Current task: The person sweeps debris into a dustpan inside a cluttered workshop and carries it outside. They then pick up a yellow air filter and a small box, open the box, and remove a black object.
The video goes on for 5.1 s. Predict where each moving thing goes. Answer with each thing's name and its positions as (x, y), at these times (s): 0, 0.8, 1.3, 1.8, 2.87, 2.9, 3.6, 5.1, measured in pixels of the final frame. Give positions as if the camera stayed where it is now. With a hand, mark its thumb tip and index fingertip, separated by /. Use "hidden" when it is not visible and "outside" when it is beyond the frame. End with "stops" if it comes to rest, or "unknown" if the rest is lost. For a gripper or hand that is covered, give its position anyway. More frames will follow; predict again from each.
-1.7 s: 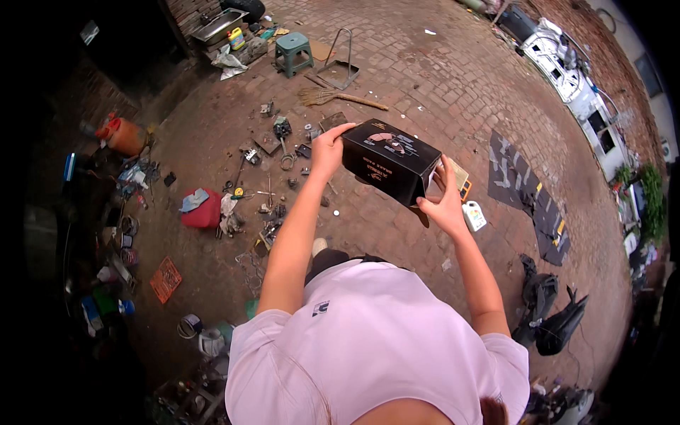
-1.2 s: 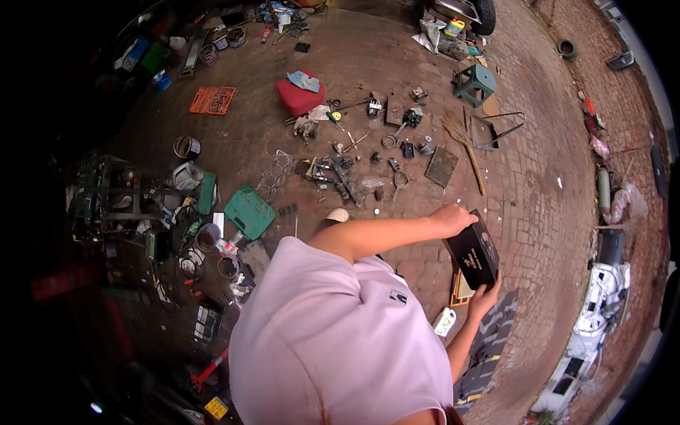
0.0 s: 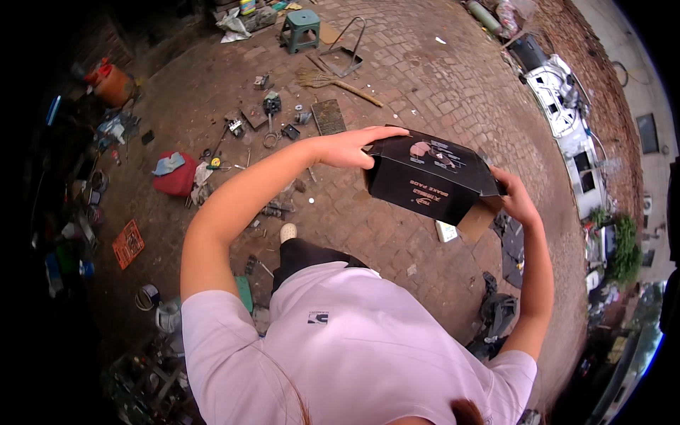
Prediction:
black cardboard brake pad box: (430, 178) (424, 194) (414, 165) (408, 195) (417, 209) (416, 208) (433, 170) (460, 184)
left hand: (366, 165)/(408, 134) (360, 180)/(398, 158) (361, 157)/(378, 137) (360, 168)/(372, 153) (374, 194)/(401, 148) (373, 188)/(401, 148) (388, 166)/(389, 168) (420, 163)/(425, 152)
right hand: (492, 193)/(483, 170) (478, 195)/(468, 183) (482, 181)/(495, 171) (446, 196)/(459, 199) (488, 206)/(475, 210) (487, 203)/(475, 207) (446, 180)/(435, 170) (459, 174)/(449, 172)

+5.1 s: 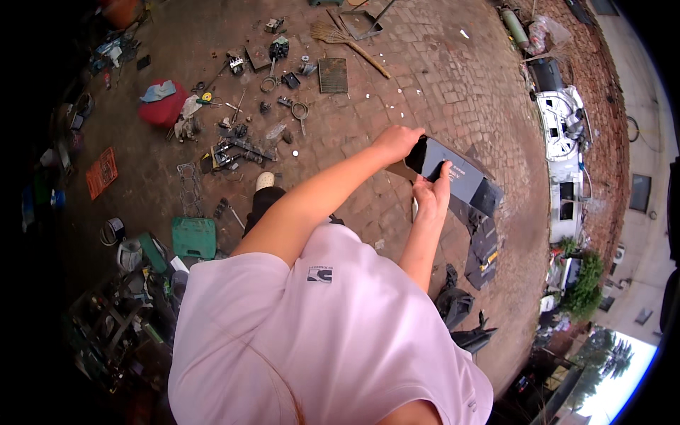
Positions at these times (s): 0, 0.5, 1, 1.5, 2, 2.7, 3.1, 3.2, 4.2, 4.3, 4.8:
black cardboard brake pad box: (448, 172) (442, 180) (411, 173) (462, 203) (462, 187) (498, 120) (498, 62) (491, 50) outside outside outside
left hand: (414, 141)/(421, 132) (409, 161)/(405, 154) (392, 143)/(396, 140) (452, 189)/(458, 196) (457, 167)/(468, 173) (496, 96)/(506, 102) (487, 46)/(495, 51) (483, 37)/(490, 41) outside outside outside
right hand: (449, 162)/(440, 157) (452, 176)/(445, 166) (465, 169)/(458, 165) (471, 213)/(463, 202) (460, 199)/(450, 190) (485, 119)/(475, 112) (490, 76)/(483, 70) (489, 68)/(483, 64) (475, 4)/outside outside outside

